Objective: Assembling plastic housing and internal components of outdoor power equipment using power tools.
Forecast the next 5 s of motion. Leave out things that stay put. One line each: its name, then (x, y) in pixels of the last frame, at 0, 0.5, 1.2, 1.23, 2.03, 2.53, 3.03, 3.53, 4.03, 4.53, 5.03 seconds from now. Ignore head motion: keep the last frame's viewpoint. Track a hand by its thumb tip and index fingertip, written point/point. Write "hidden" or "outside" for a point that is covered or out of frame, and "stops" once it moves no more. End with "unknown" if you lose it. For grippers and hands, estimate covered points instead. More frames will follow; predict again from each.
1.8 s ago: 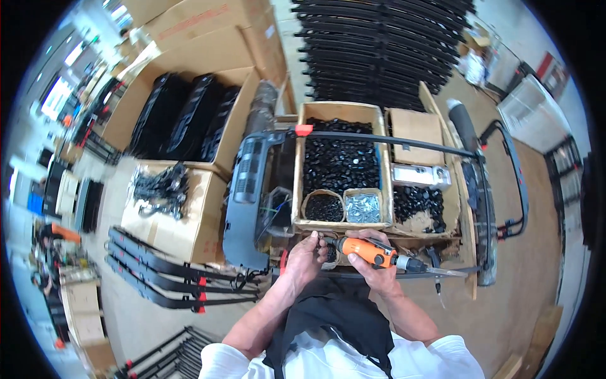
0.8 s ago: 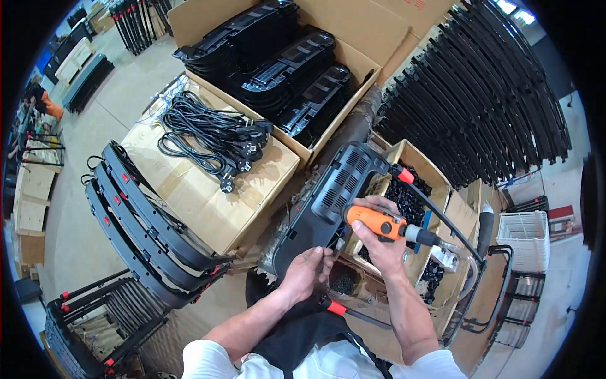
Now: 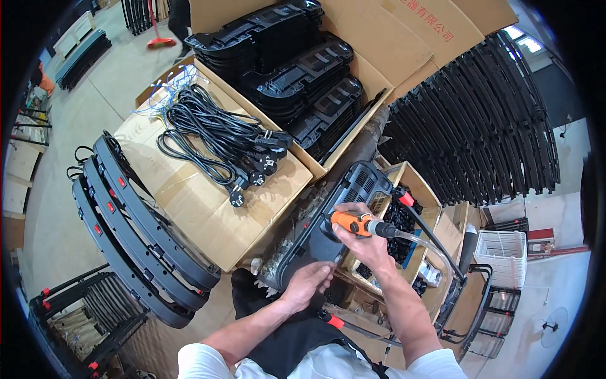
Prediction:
orange pneumatic screwdriver: (357, 224) (359, 218) (387, 322) (389, 326) (370, 337) (349, 327) (359, 329) (358, 339) (328, 317) (326, 314) (361, 325)
handful of black screws: hidden hidden (320, 308) (322, 311) hidden hidden (304, 315) stops
left hand: (326, 268)/(335, 268) (320, 257)/(330, 261) (322, 290)/(332, 289) (323, 294)/(332, 293) (288, 328)/(297, 330) (296, 318)/(304, 318) (305, 301)/(312, 305) (300, 298)/(309, 301) (307, 306)/(316, 305) (309, 313)/(318, 317) (302, 303)/(311, 306)
right hand: (337, 225)/(343, 209) (340, 224)/(349, 202) (372, 327)/(383, 306) (372, 331)/(383, 310) (350, 338)/(364, 321) (331, 329)/(335, 316) (336, 332)/(347, 312) (333, 341)/(342, 323) (312, 321)/(315, 305) (308, 319)/(309, 304) (336, 330)/(345, 309)

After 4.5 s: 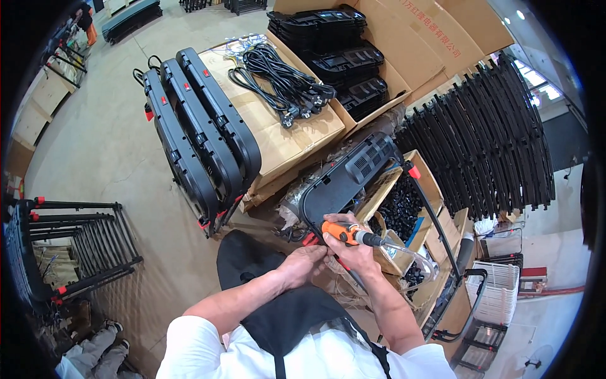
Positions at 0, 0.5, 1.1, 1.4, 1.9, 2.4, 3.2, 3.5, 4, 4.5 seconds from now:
orange pneumatic screwdriver: (345, 233) (379, 242) (383, 225) (369, 197) (350, 194) (360, 192) (443, 186) (440, 165) (428, 157) (426, 156)
handful of black screws: (314, 251) (315, 251) (319, 226) (319, 225) (310, 221) (302, 217) (390, 201) (392, 212) hidden hidden
left hand: (322, 246)/(330, 253) (318, 234)/(326, 241) (322, 206)/(331, 211) (318, 208)/(328, 213) (321, 208)/(327, 215) (307, 197)/(312, 203) (390, 188)/(396, 194) (396, 201)/(401, 207) (389, 185)/(392, 192) (390, 169)/(391, 173)
right hand: (327, 236)/(330, 221) (356, 244)/(366, 222) (363, 229)/(373, 206) (347, 198)/(356, 178) (331, 194)/(335, 178) (340, 194)/(347, 175) (431, 179)/(437, 172) (431, 162)/(436, 156) (418, 156)/(420, 151) (416, 156)/(419, 150)

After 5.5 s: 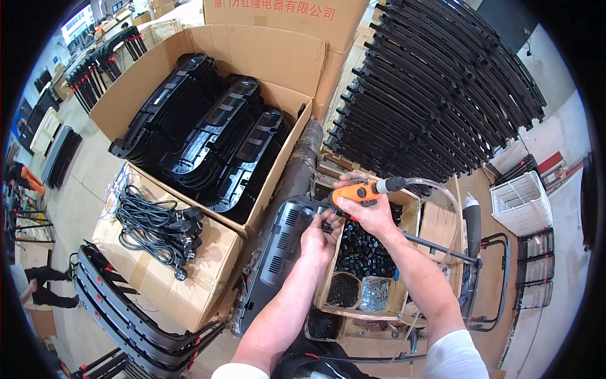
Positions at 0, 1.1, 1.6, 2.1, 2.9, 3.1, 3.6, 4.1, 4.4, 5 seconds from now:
orange pneumatic screwdriver: (360, 192) (330, 181) (327, 204) (309, 205) (272, 182) (278, 186) (276, 188) (279, 194) (283, 194) (281, 199)
handful of black screws: (326, 226) hidden (297, 232) (294, 232) hidden hidden hidden hidden hidden (294, 323)
left hand: (315, 214)/(327, 212) (311, 225)/(315, 223) (283, 216)/(293, 217) (282, 216)/(292, 215) (287, 185)/(280, 162) (290, 186)/(285, 167) (290, 188)/(286, 169) (273, 187)/(272, 171) (241, 243)/(251, 248) (288, 311)/(300, 311)
right hand: (339, 202)/(343, 178) (318, 193)/(319, 177) (315, 216)/(314, 189) (301, 216)/(302, 190) (276, 208)/(274, 190) (279, 209)/(277, 192) (275, 207)/(276, 192) (277, 209)/(279, 196) stops

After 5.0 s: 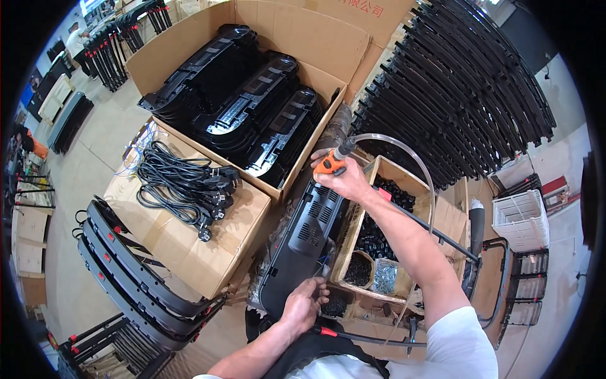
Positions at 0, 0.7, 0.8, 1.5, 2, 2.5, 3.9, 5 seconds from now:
orange pneumatic screwdriver: (331, 163) (442, 230) (461, 251) (438, 277) (411, 245) (407, 248) stops
handful of black screws: (316, 293) (329, 304) hidden hidden hidden hidden hidden hidden
small black plastic clips: hidden hidden hidden hidden hidden (358, 267) (334, 282) (297, 284)
left hand: (311, 280)/(322, 281) (336, 294)/(338, 296) (340, 296)/(341, 298) (354, 228)/(353, 222) (350, 228)/(347, 224) (366, 258)/(369, 255) (328, 282)/(335, 278) (294, 287)/(304, 285)
right hand: (319, 177)/(319, 164) (400, 225)/(406, 200) (425, 245)/(432, 220) (416, 277)/(422, 264) (392, 245)/(395, 238) (380, 269)/(381, 264) (348, 270)/(344, 270) (301, 287)/(298, 275)

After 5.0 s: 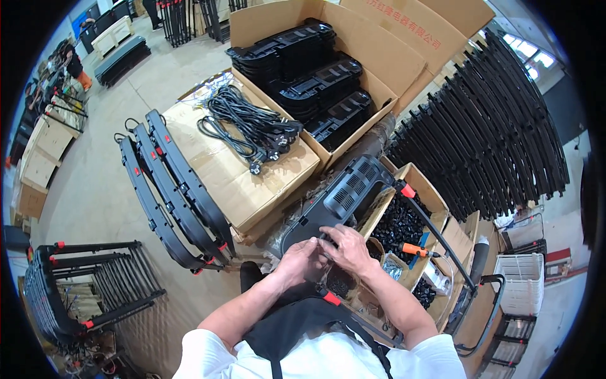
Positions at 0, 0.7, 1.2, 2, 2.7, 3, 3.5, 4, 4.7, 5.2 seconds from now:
small black plastic clips: (320, 240) (325, 237) (329, 235) (345, 212) hidden hidden hidden hidden hidden hidden
left hand: (316, 242)/(324, 245) (296, 243)/(304, 245) (324, 237)/(329, 235) (333, 213)/(342, 222) (338, 242)/(344, 248) (348, 248)/(352, 254) (358, 252)/(359, 257) (365, 242)/(364, 246) (363, 240)/(368, 245) (373, 238)/(375, 247)
right hand: (324, 242)/(325, 229) (314, 225)/(311, 214) (335, 223)/(330, 222) (345, 215)/(347, 203) (348, 173)/(345, 160) (363, 184)/(362, 176) (357, 247)/(357, 248) (352, 251)/(352, 250) (377, 253)/(374, 250) (400, 245)/(400, 247)

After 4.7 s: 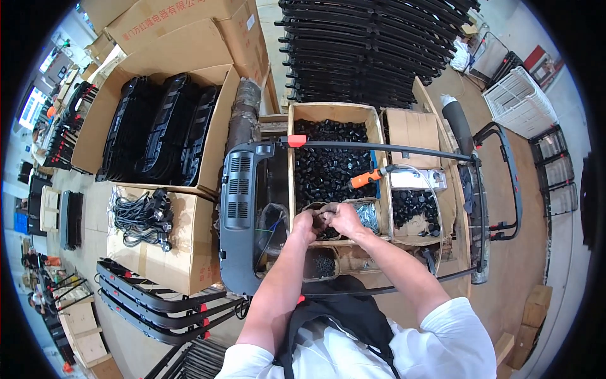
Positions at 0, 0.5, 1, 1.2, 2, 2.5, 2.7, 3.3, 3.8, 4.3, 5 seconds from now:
orange pneumatic screwdriver: (365, 178) (359, 178) (335, 177) (342, 178) (278, 204) (248, 203) (240, 193) (217, 160) (200, 155) (200, 158) (211, 193)
handful of black screws: (319, 223) (312, 222) (301, 237) (299, 237) (271, 207) (258, 210) (259, 205) hidden hidden hidden (246, 213)
left hand: (308, 209)/(316, 209) (305, 208)/(314, 213) (297, 223)/(302, 221) (296, 222)/(303, 219) (253, 193)/(263, 192) (244, 195)/(254, 191) (246, 194)/(256, 188) (256, 207)/(266, 207) (252, 208)/(261, 205) (240, 206)/(248, 202) (232, 200)/(241, 195)
right hand: (324, 215)/(320, 213) (351, 182)/(355, 181) (328, 183)/(333, 171) (335, 184)/(340, 171) (282, 201)/(290, 175) (257, 205)/(268, 176) (248, 195)/(259, 168) (225, 166)/(231, 143) (213, 165)/(215, 149) (212, 167)/(215, 148) (225, 199)/(232, 171)

